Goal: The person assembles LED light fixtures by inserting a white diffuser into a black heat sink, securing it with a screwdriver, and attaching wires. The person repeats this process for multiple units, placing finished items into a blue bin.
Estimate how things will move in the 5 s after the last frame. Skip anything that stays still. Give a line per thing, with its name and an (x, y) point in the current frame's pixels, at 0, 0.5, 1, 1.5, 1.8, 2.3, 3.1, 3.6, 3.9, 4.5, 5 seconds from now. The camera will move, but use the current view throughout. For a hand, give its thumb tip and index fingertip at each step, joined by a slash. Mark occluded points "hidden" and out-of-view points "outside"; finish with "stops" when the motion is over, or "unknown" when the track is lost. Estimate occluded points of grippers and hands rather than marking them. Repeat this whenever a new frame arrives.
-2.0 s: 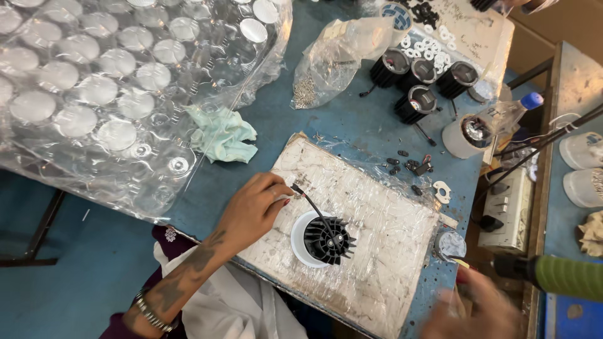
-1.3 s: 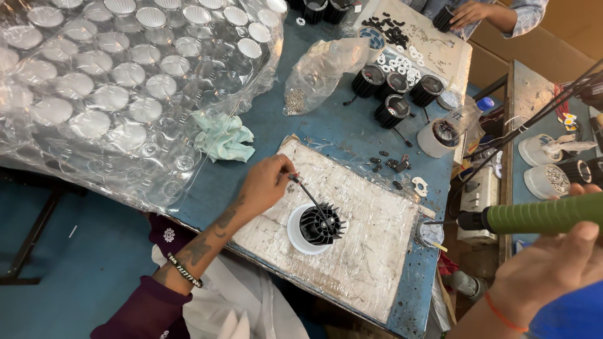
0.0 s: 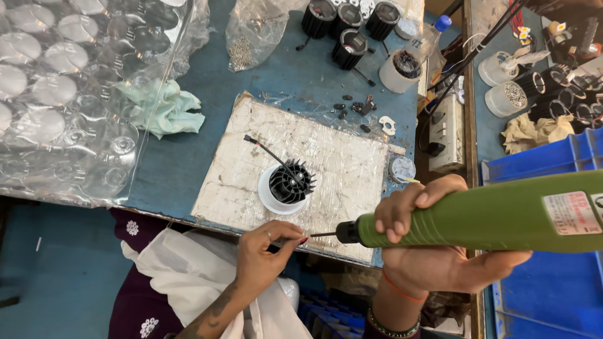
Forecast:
green electric screwdriver: (499, 215) (480, 207) (481, 208) (487, 200) (477, 174) (448, 165) (466, 183) (453, 176) (440, 171) (481, 173) (506, 208)
left hand: (299, 237)/(298, 234) (302, 233)/(289, 217) (306, 230)/(299, 215) (286, 223)/(261, 206) (284, 217)/(274, 191) (295, 208)/(309, 174) (294, 206)/(307, 172) (293, 205)/(307, 172) (292, 204)/(305, 173) (289, 205)/(304, 173) (286, 214)/(266, 160)
right hand: (539, 261)/(424, 220) (518, 249)/(409, 212) (518, 258)/(415, 210) (535, 255)/(432, 200) (509, 224)/(418, 173) (471, 208)/(394, 159) (497, 232)/(409, 175) (472, 221)/(397, 164) (447, 211)/(379, 157) (519, 228)/(423, 184) (544, 256)/(461, 202)

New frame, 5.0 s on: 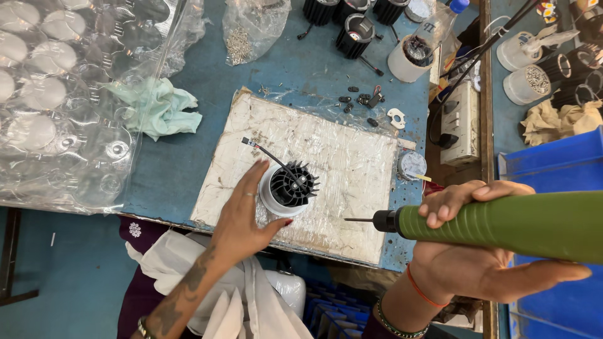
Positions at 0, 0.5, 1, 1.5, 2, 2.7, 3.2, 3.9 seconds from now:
green electric screwdriver: (523, 225) (517, 218) (499, 216) (490, 217) (497, 222) (497, 241) (475, 247) (463, 237)
left hand: (286, 220)/(264, 164) (299, 223)/(291, 164) (303, 214)/(277, 154) (284, 217)/(277, 162) (258, 157)/(255, 152) (272, 213)/(264, 203) (296, 240)/(285, 227) (301, 235)/(291, 226)
right hand: (566, 284)/(472, 214) (556, 276)/(467, 212) (544, 268)/(462, 209) (533, 264)/(456, 210) (536, 264)/(460, 213) (548, 287)/(458, 234) (523, 311)/(430, 237) (511, 300)/(427, 226)

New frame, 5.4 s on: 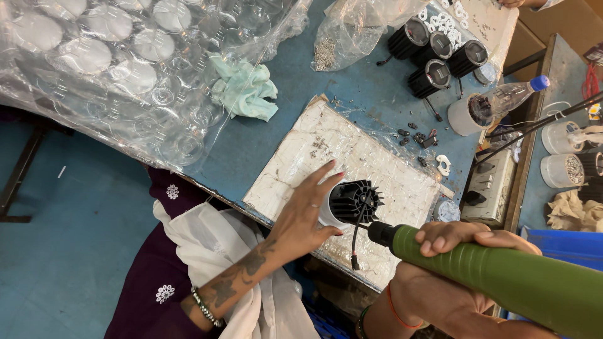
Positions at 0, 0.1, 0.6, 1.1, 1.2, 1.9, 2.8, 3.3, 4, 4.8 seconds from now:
black finned heat sink light fixture with white rim and wire: (350, 203) (350, 204) (354, 204) (350, 203) (349, 202) (353, 203) (350, 204) (355, 204) (403, 207) (356, 192)
green electric screwdriver: (514, 280) (512, 278) (504, 278) (514, 287) (512, 266) (512, 291) (562, 295) outside stops
left hand: (342, 232)/(340, 177) (341, 230)/(356, 176) (340, 229)/(364, 179) (340, 227)/(361, 177) (340, 227)/(360, 176) (340, 227)/(364, 177) (344, 229)/(348, 170) (353, 228)/(360, 179) (401, 220)/(422, 199) (348, 222)/(358, 168)
right hand: outside/(474, 245) (526, 336)/(470, 243) (503, 333)/(467, 249) outside/(451, 231) (537, 335)/(452, 226) outside/(463, 238) outside/(577, 272) (423, 253)/(429, 237) (386, 227)/(389, 211) (358, 218)/(365, 219)

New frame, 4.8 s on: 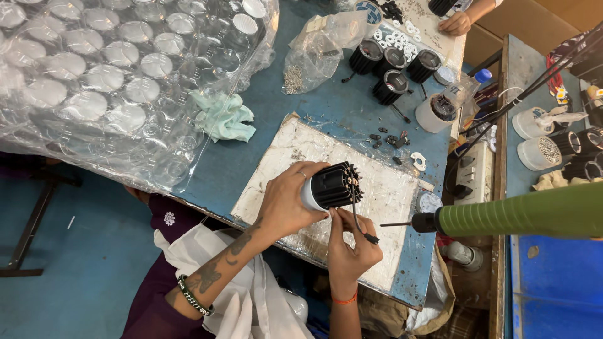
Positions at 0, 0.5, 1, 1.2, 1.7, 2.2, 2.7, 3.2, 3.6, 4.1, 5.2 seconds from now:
black finned heat sink light fixture with white rim and wire: (330, 187) (327, 188) (325, 186) (326, 188) (337, 186) (336, 179) (323, 175) (327, 173) (322, 176) (311, 179) (309, 187)
left hand: (327, 215)/(326, 165) (322, 214)/(321, 167) (320, 214)/(318, 165) (313, 211)/(319, 168) (333, 194)/(331, 168) (318, 182)/(324, 166) (297, 191)/(313, 158) (300, 187)/(314, 156) (300, 193)/(319, 156) (288, 195)/(311, 157) (290, 204)/(304, 167)
right hand: (335, 210)/(340, 210) (329, 210)/(335, 210) (335, 211)/(338, 206) (327, 214)/(330, 208) (330, 211)/(333, 206) (338, 203)/(339, 198) (325, 196)/(327, 192) (330, 193)/(333, 194) (326, 197)/(331, 191) (315, 201)/(318, 199) (318, 201)/(327, 195)

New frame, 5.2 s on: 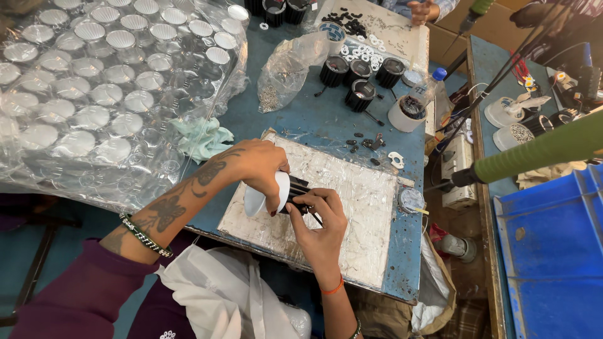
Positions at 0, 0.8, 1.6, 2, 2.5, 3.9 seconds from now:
black finned heat sink light fixture with white rim and wire: (282, 194) (284, 196) (270, 215) (269, 219) (269, 219) (233, 203)
left hand: (265, 212)/(277, 178) (270, 215)/(278, 185) (259, 229)/(268, 208) (259, 237)/(272, 212) (259, 237)/(271, 213) (240, 225)/(225, 180)
right hand: (289, 206)/(297, 199) (296, 209)/(294, 202) (278, 228)/(276, 223) (277, 234)/(276, 228) (283, 233)/(281, 228) (271, 178)/(269, 176)

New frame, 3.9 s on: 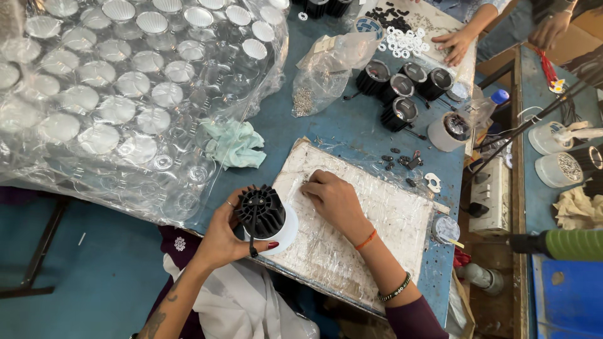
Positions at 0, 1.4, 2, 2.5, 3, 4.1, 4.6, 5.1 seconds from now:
black finned heat sink light fixture with white rim and wire: (265, 217) (340, 225) stops
green electric screwdriver: (577, 245) (577, 245) (577, 245) (577, 245) outside (568, 319) (563, 314) (548, 317)
left hand: (273, 244)/(259, 190) (346, 275)/(345, 263) (354, 271)/(360, 271) (358, 274)/(362, 275) (360, 278)/(359, 276) (350, 276)/(351, 274) (352, 278)/(355, 277) (349, 270)/(344, 256)
right hand: (306, 193)/(304, 190) (361, 271)/(364, 264) (365, 277)/(363, 266) (457, 276)/(448, 265) outside/(589, 217) outside/(522, 298) outside/(524, 294) outside/(515, 294)

